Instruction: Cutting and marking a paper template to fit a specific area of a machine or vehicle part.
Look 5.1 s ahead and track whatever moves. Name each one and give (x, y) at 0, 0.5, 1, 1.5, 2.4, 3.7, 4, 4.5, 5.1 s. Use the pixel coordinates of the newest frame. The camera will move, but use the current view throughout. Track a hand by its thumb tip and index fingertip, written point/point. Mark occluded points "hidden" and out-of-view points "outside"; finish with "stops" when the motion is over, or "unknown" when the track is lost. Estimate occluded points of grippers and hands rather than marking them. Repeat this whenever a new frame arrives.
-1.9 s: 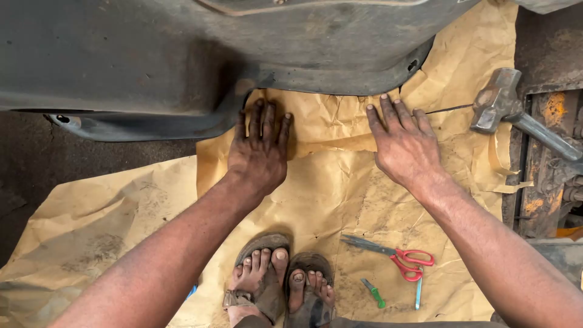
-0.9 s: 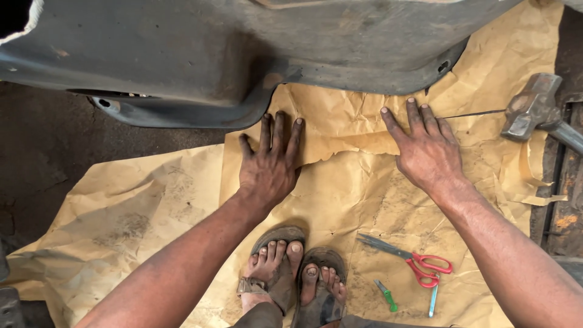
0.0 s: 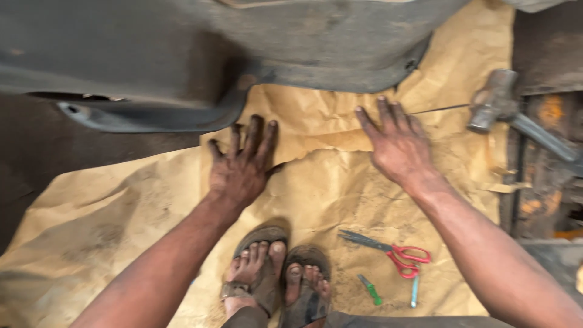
brown paper template piece: (305, 120) (308, 120) (300, 122) (300, 120) (332, 120) (353, 125) (358, 113) (318, 124) (253, 140)
left hand: (283, 164)/(272, 122) (258, 158)/(273, 122) (262, 157)/(268, 119) (268, 159)/(269, 118) (302, 182)/(311, 126) (319, 122)/(356, 117) (302, 127)/(348, 113) (286, 115)/(288, 113) (308, 150)/(306, 143)
right hand: (381, 141)/(359, 108) (385, 142)/(372, 112) (379, 134)/(369, 108) (360, 154)/(351, 113) (391, 156)/(383, 128) (434, 217)/(440, 195) (403, 316)/(409, 315) (416, 261)/(414, 243) (276, 131)/(268, 120)

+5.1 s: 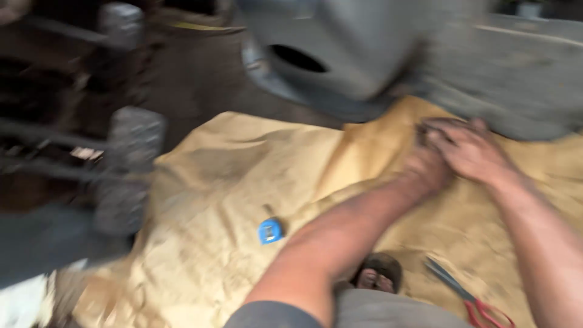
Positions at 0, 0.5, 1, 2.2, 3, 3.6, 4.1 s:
brown paper template piece: (396, 137) (408, 147) (419, 142) (433, 141) (504, 157) (474, 147) (480, 136)
blue tape measure: (270, 231) (270, 231) (305, 187) (448, 111) stops
left hand: (442, 171)/(440, 166) (265, 166)/(267, 151) (314, 202)/(302, 172) (385, 130)/(377, 112) (418, 148)/(426, 128) (418, 173)/(436, 138) (412, 159)/(420, 147)
right hand: (435, 136)/(428, 125) (424, 139)/(426, 115) (426, 148)/(435, 119) (436, 145)/(441, 128) (428, 153)/(443, 125) (506, 175)/(516, 148) (478, 192)/(468, 169)

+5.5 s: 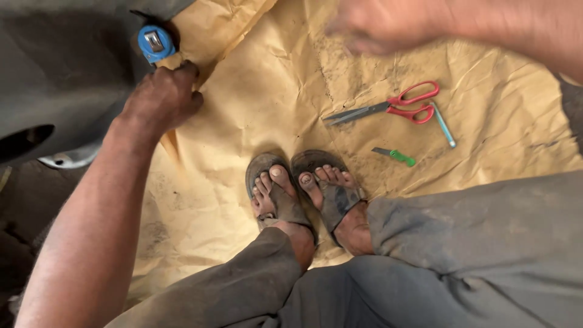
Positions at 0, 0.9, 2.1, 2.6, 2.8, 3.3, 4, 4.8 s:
brown paper template piece: (210, 36) (205, 24) (203, 23) (216, 20) (218, 23) (207, 28) (195, 29) (197, 36)
red-handled scissors: (386, 107) (386, 107) (407, 110) (420, 69) (439, 15) (418, 52) (414, 54) (464, 76)
light blue pencil: (443, 125) (443, 125) (443, 125) (443, 125) (443, 125) (443, 125) (443, 125) (378, 111)
left hand: (196, 100)/(187, 79) (185, 84)/(179, 77) (196, 97)/(200, 59) (195, 102)/(206, 63) (196, 104)/(199, 74) (188, 93)/(190, 72) (179, 83)/(185, 56) (175, 82)/(179, 64)
right hand: (362, 59)/(342, 43) (411, 85)/(412, 68) (433, 116)/(424, 98) (439, 88)/(445, 65) (454, 61)/(468, 19) (448, 80)/(447, 46) (460, 76)/(458, 56) (391, 122)/(399, 118)

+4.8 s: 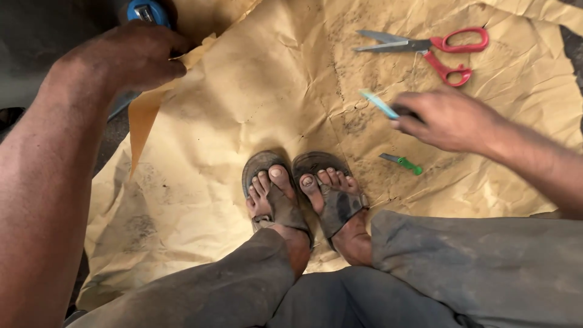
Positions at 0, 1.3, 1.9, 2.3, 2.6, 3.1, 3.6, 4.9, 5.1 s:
brown paper template piece: (202, 23) (212, 26) (214, 26) (218, 25) (218, 25) (218, 25) (219, 26) (221, 14) (218, 11)
light blue pencil: (386, 109) (222, 96) (233, 80) (234, 82) (233, 83) (229, 89) (221, 95) (231, 134) (227, 139)
left hand: (177, 69)/(183, 51) (168, 82)/(191, 42) (184, 57)/(190, 40) (183, 59)/(195, 40) (185, 59)/(197, 41) (185, 56)/(199, 41) (188, 58)/(202, 45) (187, 61)/(200, 45) (181, 59)/(195, 43)
right hand: (398, 122)/(407, 118) (228, 111)/(235, 111) (234, 94)/(236, 95) (235, 95)/(238, 95) (235, 97)/(239, 95) (233, 102)/(237, 97) (228, 108)/(231, 103) (250, 129)/(249, 129) (246, 136)/(250, 132)

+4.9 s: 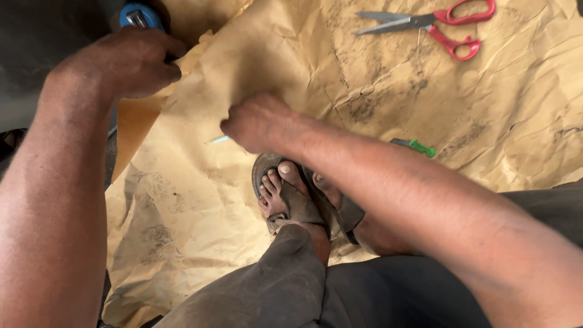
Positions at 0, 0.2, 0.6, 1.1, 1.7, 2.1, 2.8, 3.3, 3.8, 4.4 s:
brown paper template piece: (196, 20) (192, 17) (193, 25) (188, 18) (191, 9) (187, 3) (187, 27) (194, 22) (176, 33) (185, 24)
light blue pencil: (223, 138) (220, 144) (233, 154) stops
left hand: (169, 72)/(180, 54) (163, 71)/(175, 52) (160, 72)/(170, 53) (186, 69)/(174, 78) (172, 75)/(173, 76) (170, 75)/(176, 66) (159, 139)/(156, 141) (164, 142)/(149, 142) (217, 117)/(183, 104) (221, 115)/(174, 97)
right hand: (242, 131)/(241, 131) (239, 138)/(243, 134) (243, 110)/(242, 100) (233, 130)/(237, 118) (216, 59)/(213, 55) (218, 67)/(218, 70) (217, 64)/(184, 87) (214, 78)/(187, 88) (207, 88)/(178, 92) (211, 84)/(184, 89)

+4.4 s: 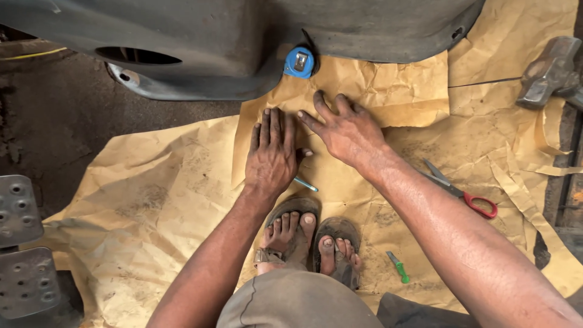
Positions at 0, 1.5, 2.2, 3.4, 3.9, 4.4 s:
brown paper template piece: (346, 89) (342, 100) (342, 99) (350, 98) stops
left hand: (311, 150)/(291, 114) (323, 158)/(316, 111) (322, 156)/(317, 115) (316, 149)/(321, 110) (321, 150)/(324, 110) (323, 149)/(318, 112)
right hand: (326, 129)/(301, 115) (367, 158)/(384, 115) (384, 127)/(403, 88) (433, 95)/(459, 79) (439, 92)/(463, 75) (378, 109)/(383, 94)

